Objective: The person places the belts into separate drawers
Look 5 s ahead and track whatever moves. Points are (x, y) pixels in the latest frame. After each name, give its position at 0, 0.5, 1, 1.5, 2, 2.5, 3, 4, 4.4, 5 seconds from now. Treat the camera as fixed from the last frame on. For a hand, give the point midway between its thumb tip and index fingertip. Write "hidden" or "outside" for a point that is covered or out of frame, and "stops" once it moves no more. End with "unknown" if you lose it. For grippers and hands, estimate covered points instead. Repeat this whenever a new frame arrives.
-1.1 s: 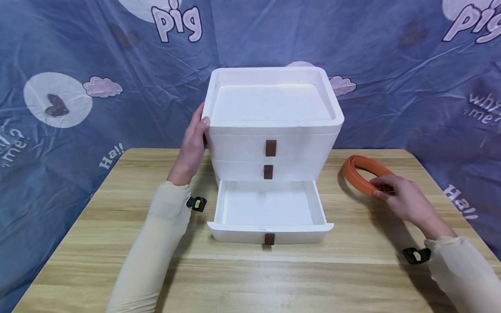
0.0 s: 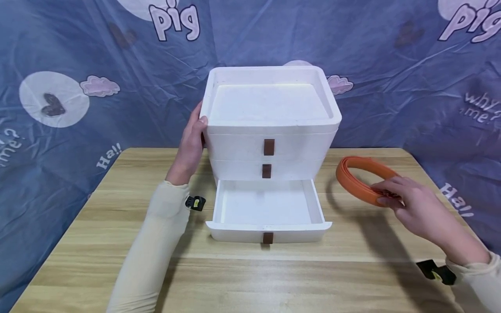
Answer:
coiled orange belt: (369, 181) (366, 184) (357, 189) (351, 197) (341, 204) (325, 207) (313, 208) (293, 206) (287, 206) (283, 204)
right hand: (383, 195) (380, 201) (372, 208) (369, 219) (360, 229) (343, 232) (332, 231) (313, 226) (309, 224) (302, 219)

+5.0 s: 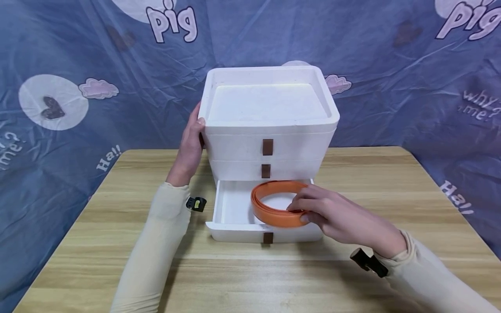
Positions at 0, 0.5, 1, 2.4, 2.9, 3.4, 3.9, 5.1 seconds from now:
right hand: (301, 219) (298, 216) (294, 214) (288, 221) (289, 221) (287, 222) (283, 221) (289, 245)

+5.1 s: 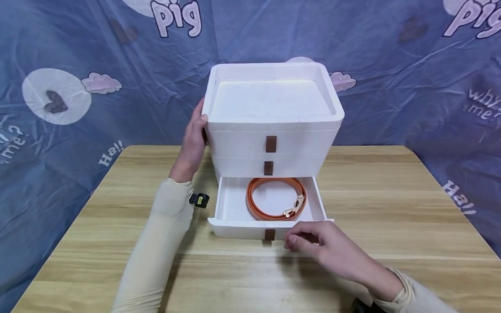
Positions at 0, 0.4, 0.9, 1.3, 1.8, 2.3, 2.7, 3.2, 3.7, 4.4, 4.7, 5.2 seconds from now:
right hand: (292, 243) (286, 245) (282, 246) (279, 249) (276, 246) (275, 246) (275, 245) (275, 241) (275, 238) (275, 235) (274, 232) (275, 231)

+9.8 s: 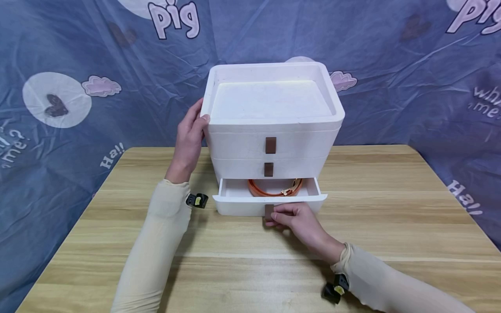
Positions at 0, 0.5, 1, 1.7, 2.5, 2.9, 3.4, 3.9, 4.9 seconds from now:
right hand: (275, 217) (275, 216) (275, 215) (275, 213) (275, 210) (274, 208) (274, 207) stops

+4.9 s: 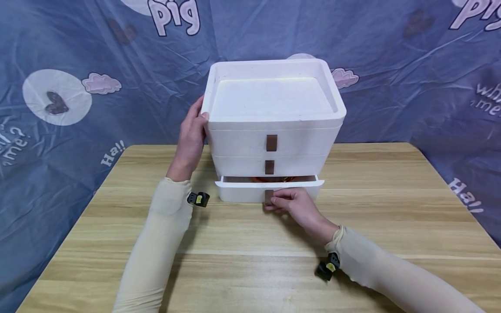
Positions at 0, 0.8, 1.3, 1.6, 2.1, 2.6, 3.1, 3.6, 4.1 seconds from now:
right hand: (275, 201) (274, 198) (275, 195) (275, 194) (275, 192) stops

